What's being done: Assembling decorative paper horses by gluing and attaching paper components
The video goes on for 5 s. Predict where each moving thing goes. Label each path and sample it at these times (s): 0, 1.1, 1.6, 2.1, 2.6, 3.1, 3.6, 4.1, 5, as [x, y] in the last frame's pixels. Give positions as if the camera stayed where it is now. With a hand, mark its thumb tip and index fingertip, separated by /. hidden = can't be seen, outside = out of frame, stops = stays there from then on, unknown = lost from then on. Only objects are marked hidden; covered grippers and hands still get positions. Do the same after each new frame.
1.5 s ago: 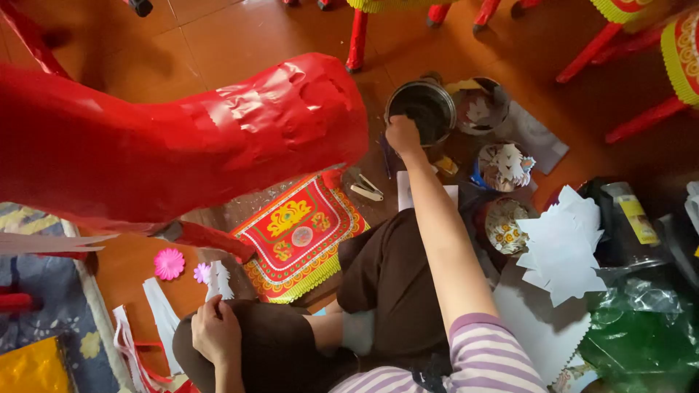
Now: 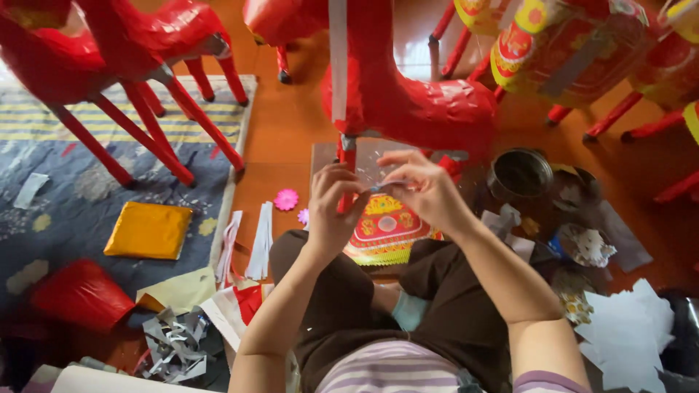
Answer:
dragon-head paper cutout: [374, 189] outside outside hidden hidden hidden hidden hidden hidden
yellow slit paper strip with white back: hidden hidden hidden hidden [268, 330] [268, 330] [252, 298] [311, 276] [319, 268]
left hand: [370, 192]/[363, 191] outside outside [235, 108]/[224, 94] [225, 301]/[219, 294] [222, 340]/[206, 338] [252, 313]/[246, 313] [311, 292]/[298, 286] [324, 288]/[307, 274]
right hand: [380, 194]/[382, 187] outside unknown

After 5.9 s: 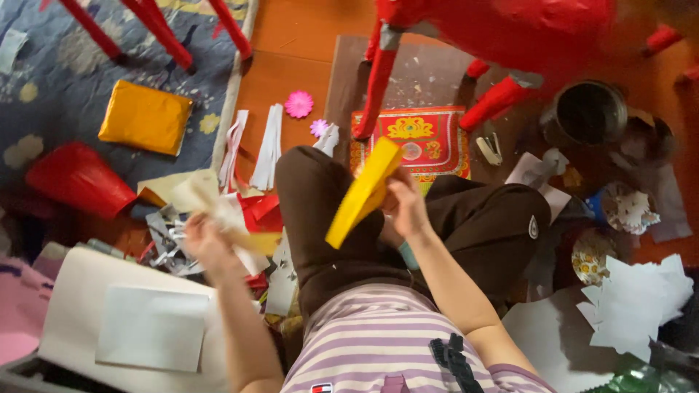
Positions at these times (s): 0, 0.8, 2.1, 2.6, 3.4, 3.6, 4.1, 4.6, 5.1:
yellow slit paper strip with white back: [365, 191] [404, 190] [351, 245] stops
plain yellow paper strip: [235, 229] [238, 244] stops
silver-gray paper cutout: [546, 167] [546, 167] [447, 171] [401, 169] [416, 163] [414, 160] [415, 152] [416, 163] [410, 157]
left hand: [217, 221]/[210, 215] [395, 207]/[395, 170] [416, 155]/[431, 175] [413, 153]/[412, 146] [424, 139]/[427, 121] [421, 145]/[422, 127] [424, 153]/[423, 128] [426, 141]/[422, 121] [367, 178]/[368, 173]
right hand: [382, 182]/[385, 174] [408, 176]/[416, 165] [443, 192]/[436, 177] [409, 187]/[407, 187] [413, 166]/[422, 157] [411, 165]/[420, 157] [413, 166]/[414, 160] [401, 194]/[405, 193] [385, 197]/[384, 184]

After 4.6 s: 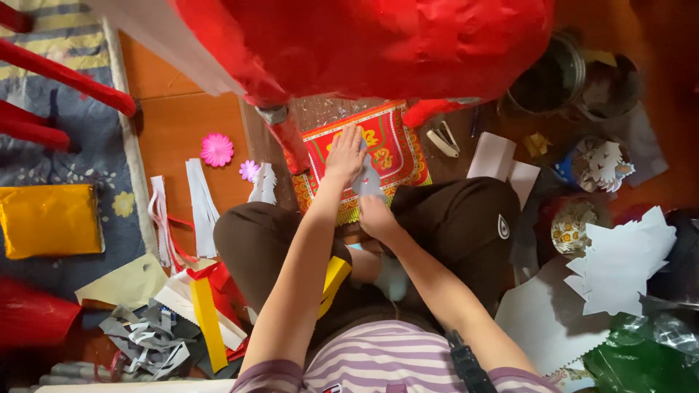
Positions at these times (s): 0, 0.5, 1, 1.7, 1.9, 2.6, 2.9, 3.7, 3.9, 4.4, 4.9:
silver-gray paper cutout: [367, 175] [358, 172] [358, 172] hidden hidden [332, 271] [346, 217] [367, 123] [363, 122] [367, 126] [372, 126]
red and gold patterned paper saddle: [360, 160] [353, 173] [347, 195] [345, 181] [334, 208] [327, 301] [349, 252] [388, 137] [383, 139] [390, 146] [396, 140]
left hand: [369, 149]/[360, 126] [316, 217]/[315, 212] [268, 228]/[269, 226] [273, 227]/[274, 225] [269, 231]/[270, 228] [274, 240]/[280, 249] [256, 210]/[262, 205] [235, 117]/[234, 119] [237, 116]/[233, 123] [242, 120]/[236, 125] [414, 66]/[421, 44]
right hand: [360, 211]/[365, 208] [343, 228]/[338, 215] [334, 216]/[337, 211] [345, 170]/[343, 167] [336, 197]/[329, 196] [323, 267]/[316, 238] [437, 211]/[424, 197] [510, 83]/[515, 85] [505, 75]/[511, 78] [515, 71]/[518, 74] [515, 68]/[518, 72]

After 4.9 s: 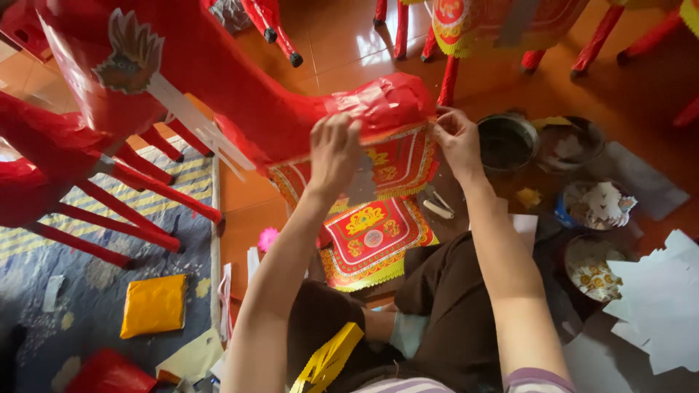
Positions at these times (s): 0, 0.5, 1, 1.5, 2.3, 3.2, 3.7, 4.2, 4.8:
red and gold patterned paper saddle: [358, 170] [359, 169] [359, 173] [364, 177] [358, 175] [355, 179] [344, 184] stops
left hand: [355, 129]/[353, 117] [380, 106]/[359, 95] [381, 111]/[361, 100] [383, 115]/[364, 102] [380, 115]/[363, 102] [379, 114]/[361, 97] [339, 133]/[329, 104] [260, 191]/[243, 187] [263, 185]/[223, 177]
right hand: [429, 122]/[434, 124] [431, 119]/[435, 121] [433, 117]/[437, 122] [467, 166]/[476, 158] [429, 128]/[430, 115] [426, 146]/[433, 124] [420, 199]/[430, 173] [329, 222]/[316, 209] [265, 212]/[241, 197]

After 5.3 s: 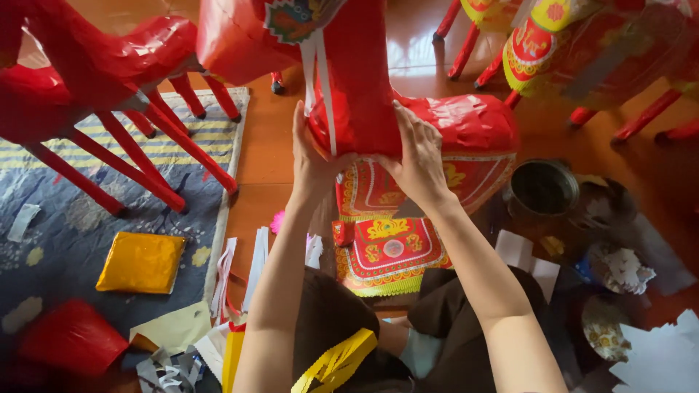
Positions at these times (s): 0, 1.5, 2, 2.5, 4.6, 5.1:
yellow slit paper strip with white back: [335, 361] [335, 361] [335, 361] [348, 344] [388, 271] [385, 278]
left hand: [356, 158]/[292, 103] [248, 292]/[244, 284] [228, 348]/[231, 351] [356, 347]/[357, 338] [390, 299]/[391, 300] [387, 295]/[388, 294]
right hand: [374, 155]/[396, 105] [467, 223]/[477, 211] [454, 231]/[457, 225] [425, 263]/[422, 256] [502, 271]/[479, 248] [532, 179]/[528, 183]

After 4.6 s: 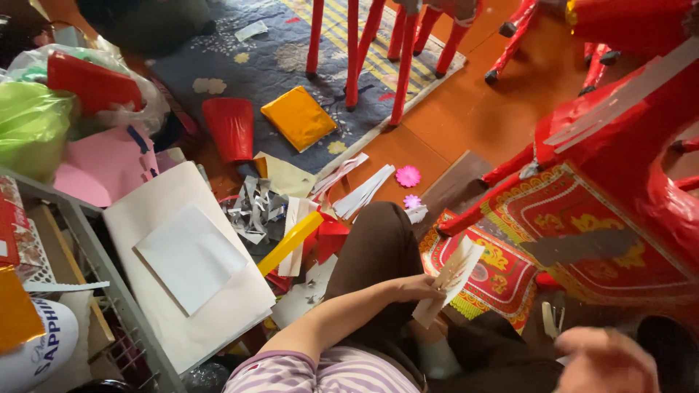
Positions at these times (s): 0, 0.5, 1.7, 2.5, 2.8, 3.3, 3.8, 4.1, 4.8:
yellow slit paper strip with white back: [449, 281] [443, 282] [486, 275] [464, 273] [465, 275] [465, 275] [465, 270] [460, 270] [472, 278]
thin glue applicator stick: hidden hidden hidden [490, 308] [487, 293] [503, 261] [470, 297] [454, 317] [476, 287]
left hand: [446, 297]/[443, 299] [448, 291]/[446, 292] [468, 292]/[472, 295] [465, 290]/[456, 283] [462, 291]/[456, 279] [447, 274]/[448, 280] [445, 279]/[447, 281] [453, 277]/[449, 275] [457, 291]/[456, 292]
right hand: [638, 348]/[611, 319] [683, 328]/[671, 329] [626, 392]/[616, 384] [493, 328]/[492, 315] [489, 319]/[486, 303] [500, 278]/[493, 283] [470, 330]/[473, 322] [456, 363]/[458, 341] [474, 316]/[473, 303]

